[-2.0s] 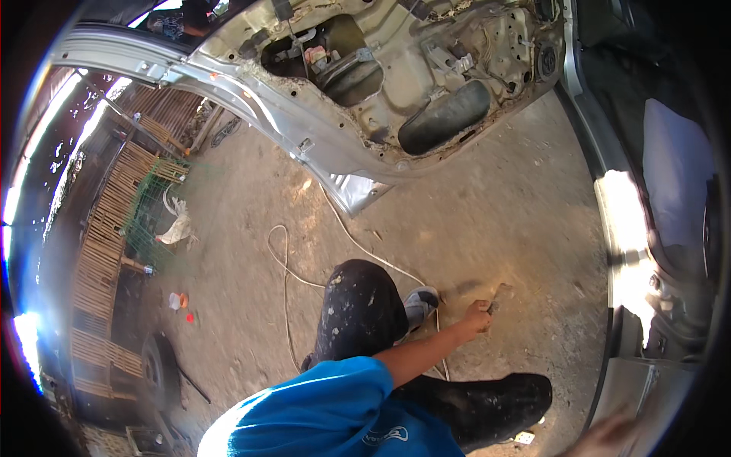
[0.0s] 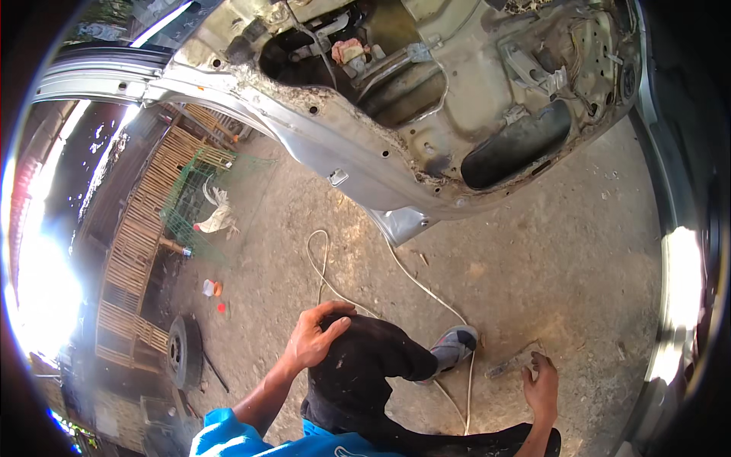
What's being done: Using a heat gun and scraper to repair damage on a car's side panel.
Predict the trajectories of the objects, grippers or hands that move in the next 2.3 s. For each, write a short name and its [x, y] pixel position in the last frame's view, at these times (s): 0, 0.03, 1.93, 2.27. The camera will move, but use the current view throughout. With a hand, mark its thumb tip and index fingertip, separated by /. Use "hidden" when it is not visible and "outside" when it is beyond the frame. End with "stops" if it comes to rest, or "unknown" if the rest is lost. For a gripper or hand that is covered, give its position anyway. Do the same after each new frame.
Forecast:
left hand: [347, 321]/[352, 310] [347, 320]/[352, 310] [426, 321]/[425, 314] [451, 332]/[449, 307]
right hand: [526, 371]/[535, 355] [526, 370]/[535, 354] [546, 391]/[560, 379] [535, 390]/[547, 385]

